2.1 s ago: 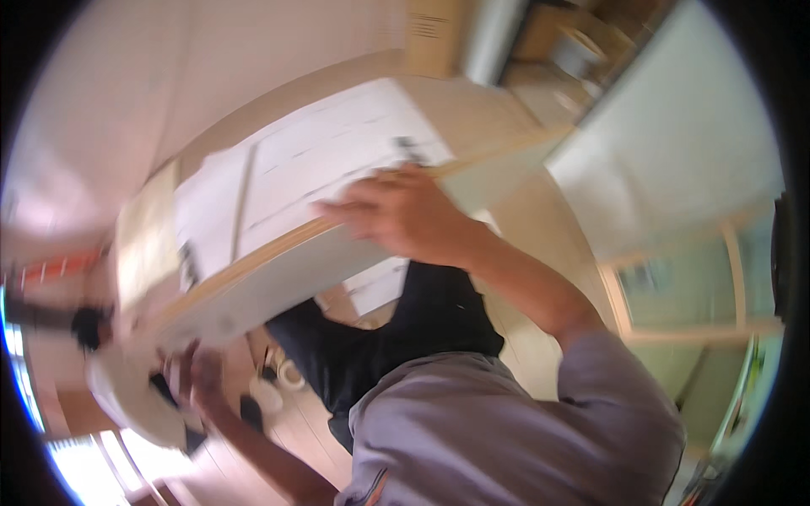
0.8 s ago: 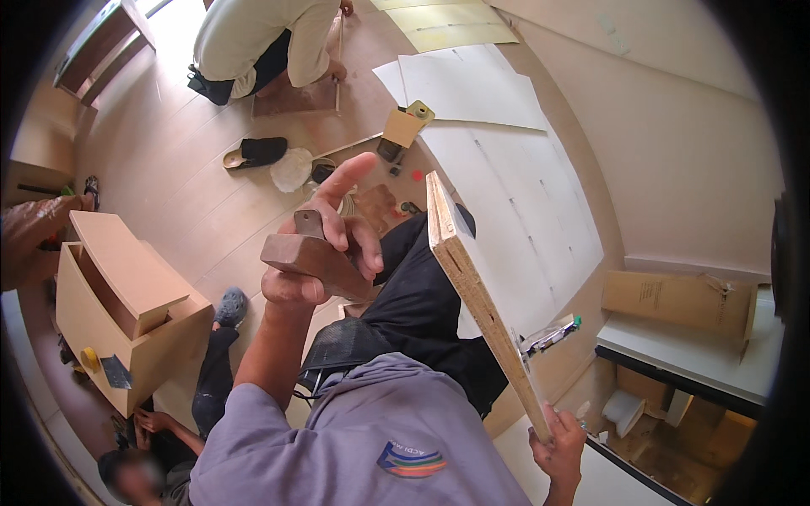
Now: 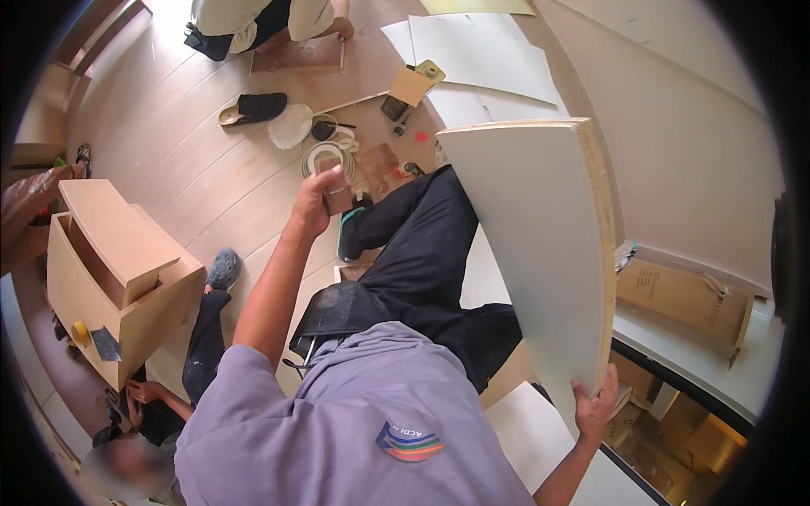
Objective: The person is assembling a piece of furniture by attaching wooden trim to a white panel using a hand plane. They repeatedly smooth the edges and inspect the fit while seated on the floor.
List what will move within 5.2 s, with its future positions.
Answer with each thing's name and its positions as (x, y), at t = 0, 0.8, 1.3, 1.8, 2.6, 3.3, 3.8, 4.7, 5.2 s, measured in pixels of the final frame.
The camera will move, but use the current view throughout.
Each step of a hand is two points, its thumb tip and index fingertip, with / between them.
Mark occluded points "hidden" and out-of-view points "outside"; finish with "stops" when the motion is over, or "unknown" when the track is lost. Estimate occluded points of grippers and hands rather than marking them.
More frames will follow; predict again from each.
white laminated plywood panel: (551, 253) (545, 252) (540, 253) (581, 241) (501, 230) (491, 238) (496, 233) (490, 230) (493, 255)
small wooden hand plane: (334, 187) (311, 232) (296, 235) (277, 263) (265, 276) (288, 254) (305, 234) (370, 150) hidden
left hand: (337, 173)/(342, 173) (327, 236)/(314, 232) (310, 251)/(297, 231) (292, 272)/(280, 255) (272, 280)/(268, 276) (298, 267)/(290, 252) (319, 236)/(306, 237) (347, 189)/(347, 188) (492, 193)/(511, 180)
right hand: (574, 384)/(593, 368) (581, 360)/(609, 338) (574, 341)/(596, 331) (616, 279)/(633, 267) (515, 252)/(526, 247) (507, 272)/(517, 267) (514, 258)/(521, 253) (514, 249)/(513, 246) (508, 248)/(509, 241)

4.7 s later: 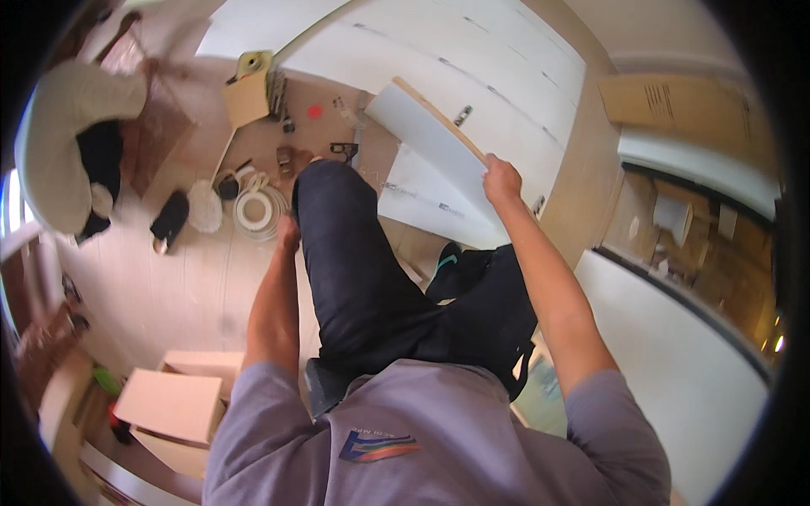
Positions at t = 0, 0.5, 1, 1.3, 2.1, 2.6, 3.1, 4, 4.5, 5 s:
white laminated plywood panel: (449, 162) (467, 191) (489, 209) (506, 209) hidden hidden (566, 234) (604, 292) (623, 326) (627, 330)
left hand: (293, 212)/(294, 209) (410, 146)/(422, 113) (494, 203)/(500, 195) (502, 195)/(506, 185) unknown
right hand: (488, 167)/(486, 162) (479, 173)/(477, 163) (547, 315)/(550, 309) (496, 329)/(492, 326) (757, 338)/(760, 301) unknown

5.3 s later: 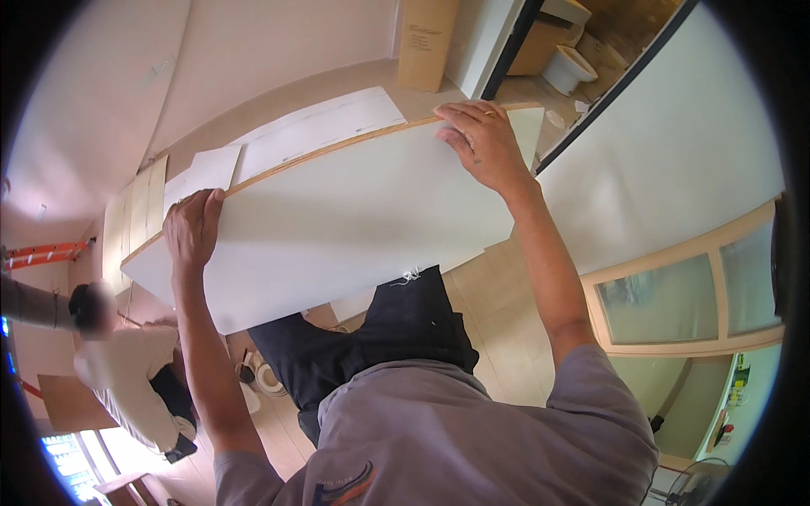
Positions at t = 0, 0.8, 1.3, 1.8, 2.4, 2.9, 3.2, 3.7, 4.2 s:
white laminated plywood panel: (354, 221) (279, 261) (253, 273) (304, 246) (304, 249) (277, 239) (303, 229) (325, 241) (328, 242)
left hand: (218, 191)/(216, 197) (242, 209)/(233, 188) (168, 268)/(158, 247) (158, 269)/(151, 254) (173, 273)/(153, 256) (278, 301)/(254, 276) (234, 345)/(236, 342) (210, 309)/(228, 308) (187, 303)/(195, 297)
right hand: (442, 135)/(441, 111) (273, 212)/(249, 183) (286, 234)/(249, 201) (411, 184)/(397, 152) (405, 187)/(389, 148) (369, 180)/(370, 151) (376, 177)/(388, 151) (365, 183)/(380, 150) (404, 175)/(415, 145)

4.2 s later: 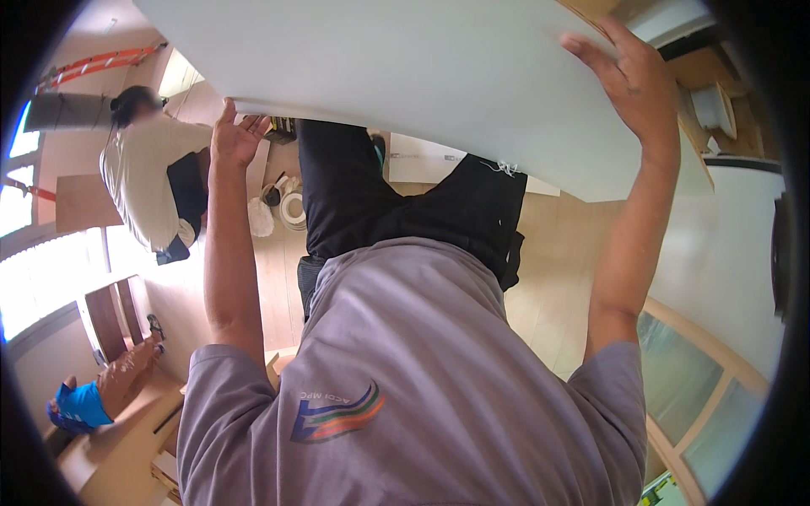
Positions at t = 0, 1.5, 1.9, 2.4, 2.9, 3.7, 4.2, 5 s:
white laminated plywood panel: (424, 76) (531, 91) (471, 43) (330, 14) (520, 67) (623, 95) (603, 90) (595, 95)
small wooden hand plane: hidden (309, 165) (300, 150) (126, 159) outside outside hidden hidden
left hand: (230, 99)/(244, 96) (322, 171)/(319, 162) (306, 165)/(302, 160) (116, 164)/(124, 137) outside outside unknown
right hand: (564, 39)/(585, 24) (629, 13)/(646, 9) (606, 17)/(624, 1) (499, 2)/outside (489, 29)/outside (725, 154)/(723, 140) (729, 154)/(718, 126) (722, 146)/(707, 127)

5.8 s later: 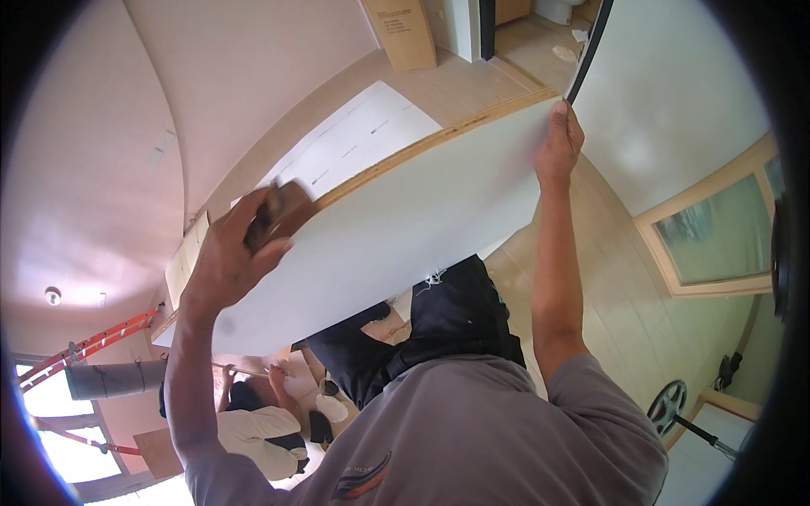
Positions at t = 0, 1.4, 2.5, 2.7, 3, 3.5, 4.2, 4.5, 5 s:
white laminated plywood panel: (386, 240) (385, 244) (404, 234) (402, 241) (364, 258) (352, 268) (357, 261) (361, 260) (353, 270)
small wooden hand plane: (281, 214) (427, 138) (490, 97) (515, 108) (410, 158) (210, 292) (192, 297) (352, 205) (247, 267)
left hand: (287, 244)/(270, 190) (426, 174)/(414, 116) (488, 132)/(474, 75) (510, 144)/(501, 95) (403, 195)/(398, 160) (220, 317)/(204, 270) (204, 320)/(190, 278) (343, 244)/(336, 194) (256, 301)/(246, 247)
right hand: (559, 104)/(542, 98) (555, 104)/(540, 105) (561, 84)/(542, 87) (571, 88)/(555, 89) (579, 84)/(566, 86) (587, 89)/(577, 94) (591, 87)/(576, 90) (584, 86)/(569, 90) (592, 86)/(576, 89)

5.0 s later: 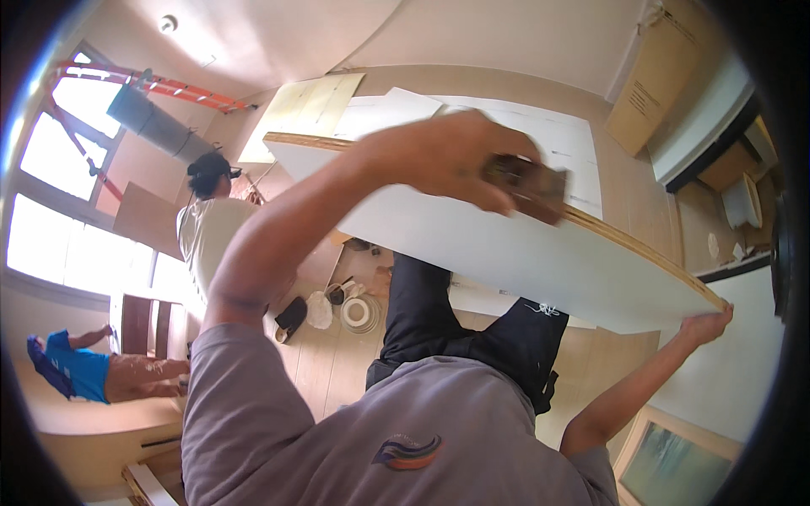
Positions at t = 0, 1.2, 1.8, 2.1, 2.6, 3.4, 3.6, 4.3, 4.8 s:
white laminated plywood panel: (481, 240) (477, 226) (463, 237) (428, 238) (407, 239) (414, 236) (411, 236) (421, 225) (434, 240)
small wooden hand plane: (525, 185) (250, 91) (268, 104) (273, 106) (279, 104) (279, 102) (279, 99) (232, 146) (303, 145)
left hand: (506, 218)/(533, 168) (249, 90)/(252, 81) (272, 103)/(249, 99) (271, 98)/(267, 99) (273, 97)/(274, 98) (276, 95)/(274, 98) (275, 94)/(273, 97) (216, 155)/(230, 129) (271, 147)/(286, 112)
right hand: (731, 307)/(722, 297) (729, 294)/(721, 283) (677, 275)/(682, 258) (441, 215)/(430, 156) (375, 171)/(364, 146) (381, 131)/(385, 127) (375, 144)/(379, 142) (351, 175)/(329, 113) (324, 212)/(296, 98)

